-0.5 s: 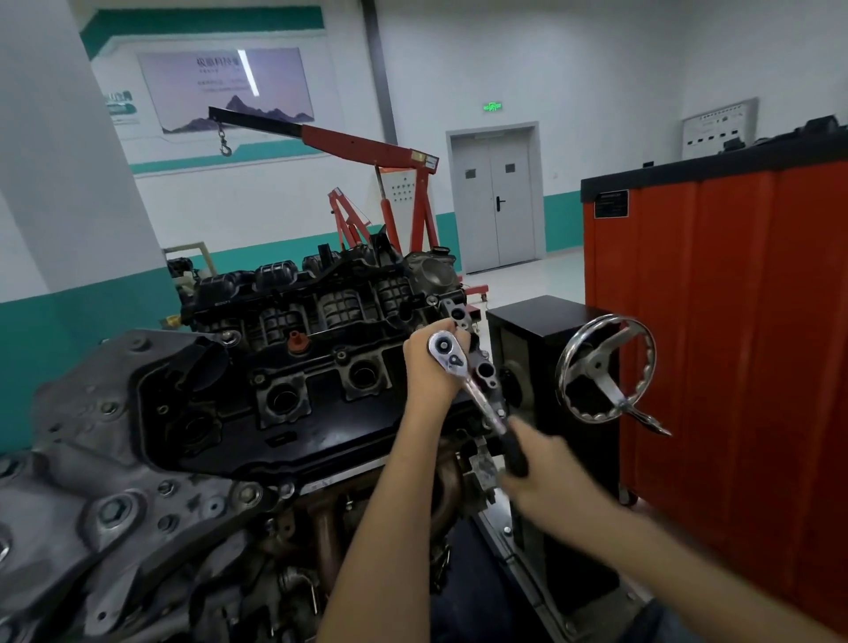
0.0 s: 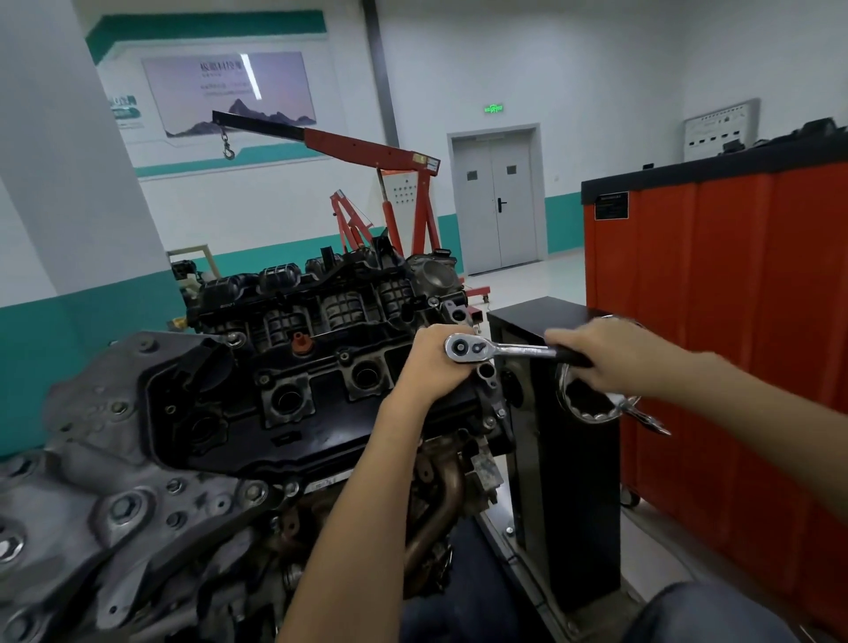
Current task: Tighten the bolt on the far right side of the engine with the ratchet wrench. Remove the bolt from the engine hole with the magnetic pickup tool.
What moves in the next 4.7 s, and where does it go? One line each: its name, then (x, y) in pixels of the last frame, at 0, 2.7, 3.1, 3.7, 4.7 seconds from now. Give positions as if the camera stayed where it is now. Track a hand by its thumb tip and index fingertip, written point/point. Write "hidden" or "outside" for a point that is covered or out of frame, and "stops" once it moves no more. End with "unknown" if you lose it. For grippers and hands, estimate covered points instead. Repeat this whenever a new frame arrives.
ratchet wrench with extension bar: (519, 351) outside outside outside hidden
flexible magnetic pickup tool: hidden outside outside hidden (403, 364)
left hand: (468, 352)/(463, 357) outside outside unknown

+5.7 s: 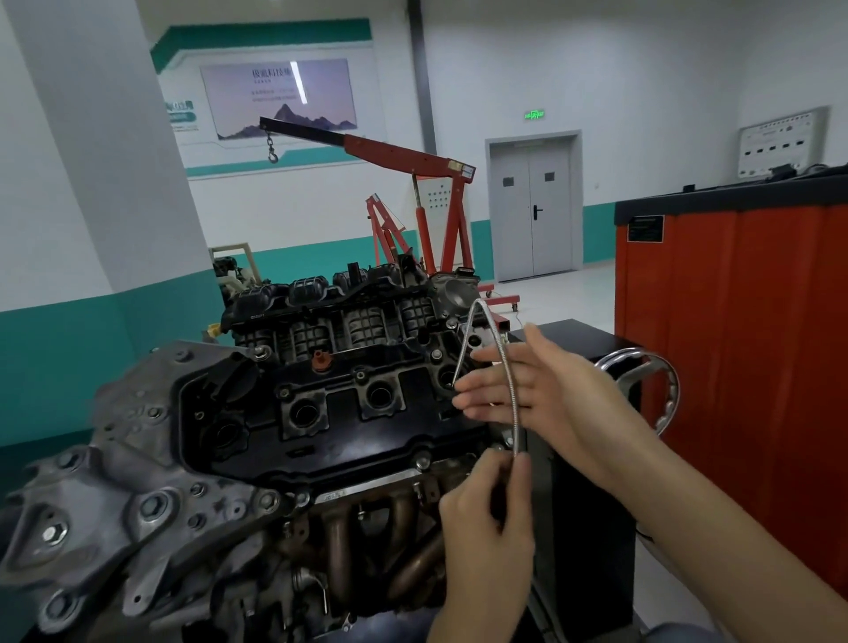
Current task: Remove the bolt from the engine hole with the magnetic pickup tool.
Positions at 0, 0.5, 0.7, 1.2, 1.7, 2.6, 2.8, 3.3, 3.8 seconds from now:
flexible magnetic pickup tool: (515, 411) (593, 369) (612, 363) (660, 352) (632, 377) (563, 409) (595, 396) (635, 361) (690, 293)
chrome socket: hidden (454, 381) (458, 373) (450, 342) (405, 332) (419, 355) (386, 374) (440, 372) hidden
bolt-like spark plug: hidden hidden hidden hidden hidden hidden hidden (450, 356) (376, 345)
left hand: (527, 456)/(530, 493) (451, 421)/(457, 427) (438, 397)/(442, 399) (460, 341)/(451, 353) (429, 320)/(436, 313) (453, 345)/(450, 346) (410, 351)/(410, 384) (470, 361)/(454, 366) (385, 333)/(393, 372)
right hand: (515, 331)/(467, 363) (557, 303)/(551, 336) (570, 286)/(566, 324) (627, 268)/(619, 308) (599, 312)/(596, 350) (511, 327)/(503, 358) (542, 309)/(530, 338) (589, 275)/(577, 317) (653, 205)/(645, 247)

